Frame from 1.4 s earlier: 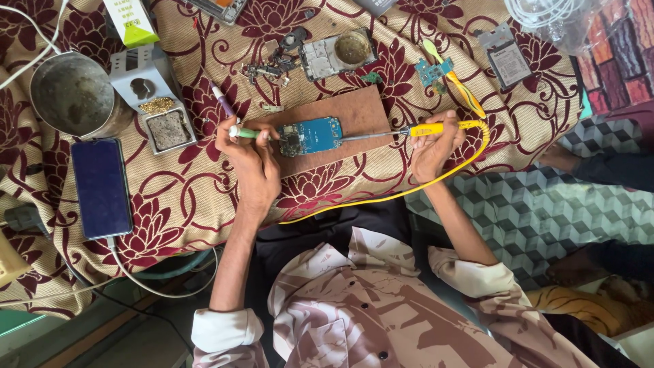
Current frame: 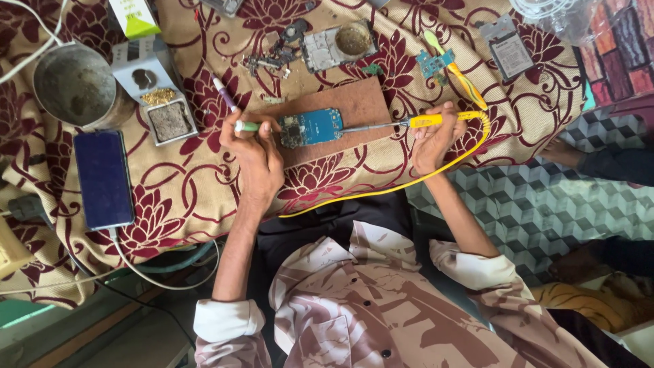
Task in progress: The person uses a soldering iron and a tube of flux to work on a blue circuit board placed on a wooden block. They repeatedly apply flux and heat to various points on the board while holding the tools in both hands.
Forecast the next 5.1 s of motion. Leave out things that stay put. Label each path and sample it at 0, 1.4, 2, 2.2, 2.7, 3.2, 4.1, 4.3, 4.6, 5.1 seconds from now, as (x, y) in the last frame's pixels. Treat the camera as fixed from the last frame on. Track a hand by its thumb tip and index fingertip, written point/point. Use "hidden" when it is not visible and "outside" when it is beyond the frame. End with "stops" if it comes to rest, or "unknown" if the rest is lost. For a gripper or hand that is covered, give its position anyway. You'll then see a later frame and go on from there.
yellow soldering iron: (419, 122) (420, 122) (420, 119) (419, 120) (417, 122) (421, 121) (409, 56) (406, 54) (397, 53) (399, 50)
green-handled screwdriver with white cap: (252, 127) (253, 126) (254, 125) (255, 126) (262, 129) (263, 130) (267, 117) stops
left hand: (265, 124)/(243, 112) (265, 124)/(243, 110) (266, 125)/(243, 108) (266, 125)/(243, 107) (266, 129)/(250, 114) (270, 131)/(259, 117) (278, 122)/(271, 113) (280, 119)/(265, 108) (277, 117)/(270, 109) (278, 118)/(278, 115)
right hand: (454, 99)/(448, 98) (458, 100)/(443, 103) (462, 101)/(437, 105) (459, 102)/(436, 106) (457, 105)/(435, 111) (465, 104)/(438, 109) (434, 49)/(420, 51) (427, 44)/(418, 49) (401, 51)/(406, 48) (398, 57)/(400, 43)

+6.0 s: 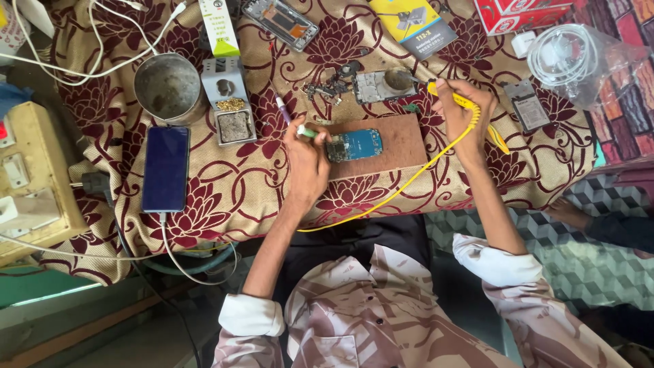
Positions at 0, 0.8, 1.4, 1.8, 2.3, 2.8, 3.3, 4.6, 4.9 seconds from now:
yellow soldering iron: (436, 90) (434, 94) (471, 123) (452, 155) (447, 162) (443, 164) (444, 165) (430, 143) (426, 127)
left hand: (315, 137)/(311, 124) (312, 141)/(308, 123) (314, 137)/(300, 119) (313, 141)/(298, 122) (312, 145)/(297, 127) (312, 145)/(298, 127) (317, 145)/(299, 126) (325, 145)/(310, 126) (329, 143)/(312, 125)
right hand: (440, 81)/(436, 86) (442, 88)/(434, 91) (491, 124)/(480, 118) (485, 148)/(463, 146) (478, 157)/(457, 156) (471, 158)/(453, 158) (473, 161)/(455, 159) (447, 129)/(452, 149) (442, 110)/(448, 132)

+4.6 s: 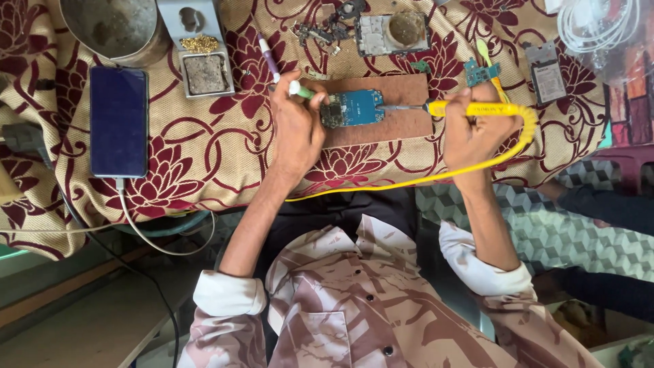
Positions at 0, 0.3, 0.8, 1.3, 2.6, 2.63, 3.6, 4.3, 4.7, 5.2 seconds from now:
yellow soldering iron: (440, 108) (439, 88) (437, 114) (430, 121) (448, 115) (446, 115) (440, 104) (431, 87) (432, 97) (471, 55)
green-handled screwdriver with white cap: (306, 93) (307, 93) (307, 95) (303, 96) (296, 85) (295, 86) (301, 86) (296, 81) (296, 83) (290, 76)
left hand: (315, 100)/(299, 75) (320, 98)/(302, 75) (318, 97)/(300, 76) (311, 97)/(299, 79) (306, 88)/(293, 67) (306, 89)/(293, 67) (310, 89)/(297, 66) (308, 86)/(296, 64) (308, 87)/(295, 64) (303, 82)/(291, 59)
right hand: (462, 94)/(465, 118) (460, 68)/(464, 97) (460, 98)/(460, 124) (446, 108)/(450, 134) (482, 98)/(457, 103) (481, 98)/(455, 103) (457, 91)/(460, 111) (436, 68)/(448, 95) (437, 78)/(448, 107) (479, 51)/(475, 57)

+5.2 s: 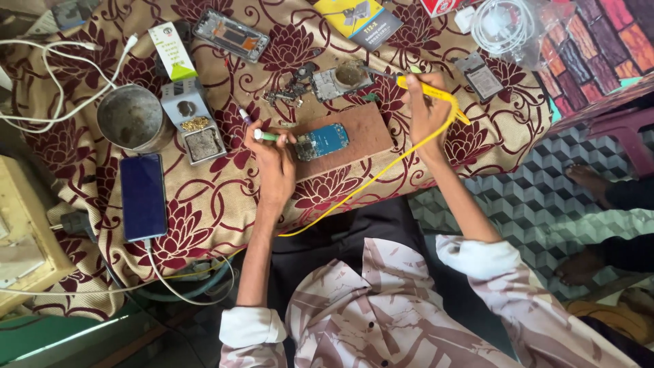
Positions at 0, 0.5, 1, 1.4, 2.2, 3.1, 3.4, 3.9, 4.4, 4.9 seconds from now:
yellow soldering iron: (406, 83) (387, 78) (409, 86) (413, 137) (406, 154) (408, 150) (404, 150) (414, 152) stops
green-handled screwdriver with white cap: (269, 136) (267, 133) (267, 135) (268, 141) (270, 154) (274, 152) stops
left hand: (280, 138)/(266, 123) (277, 135)/(261, 116) (278, 139)/(264, 119) (279, 143)/(266, 127) (284, 154)/(265, 139) stops
right hand: (410, 78)/(410, 84) (387, 67)/(387, 73) (419, 87)/(415, 77) (440, 117)/(423, 123) (424, 146)/(409, 158) (425, 145)/(410, 149) (423, 143)/(409, 144) (437, 139)/(419, 144) stops

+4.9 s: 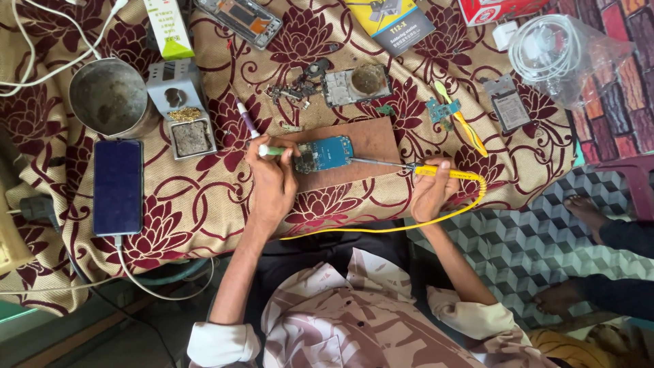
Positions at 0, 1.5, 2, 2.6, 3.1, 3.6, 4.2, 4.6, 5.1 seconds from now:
yellow soldering iron: (423, 170) (422, 172) (426, 171) (402, 174) (397, 177) (390, 179) (384, 180) stops
right hand: (448, 163)/(430, 164) (447, 164)/(431, 167) (450, 164)/(433, 166) (428, 166)/(410, 165) (420, 171)/(403, 168) (411, 173)/(396, 171) (401, 183)/(389, 174) (399, 183)/(388, 175) (395, 181)/(385, 174)

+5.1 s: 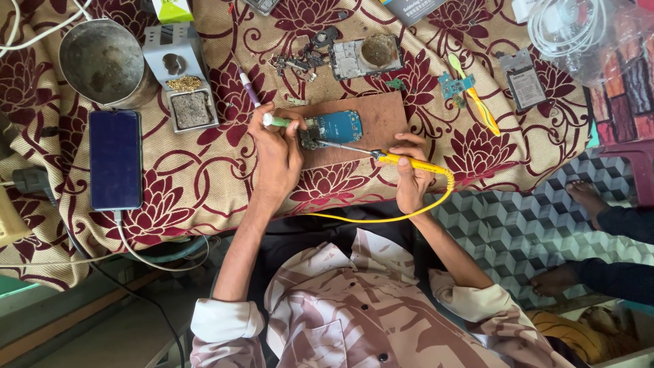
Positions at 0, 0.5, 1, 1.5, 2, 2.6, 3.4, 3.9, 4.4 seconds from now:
yellow soldering iron: (387, 157) (403, 131) (391, 137) (388, 140) (392, 140) (394, 140) (392, 142) (385, 149) (379, 150)
left hand: (293, 124)/(275, 106) (294, 125)/(275, 106) (295, 125)/(277, 107) (281, 131)/(263, 109) (283, 131)/(270, 108) (286, 127)/(269, 109) stops
right hand: (403, 160)/(392, 152) (425, 136)/(410, 126) (411, 139)/(399, 130) (404, 140)/(391, 135) (412, 139)/(396, 134) (414, 139)/(398, 133) (411, 141)/(396, 135) (400, 152)/(389, 140) (391, 155)/(383, 141)

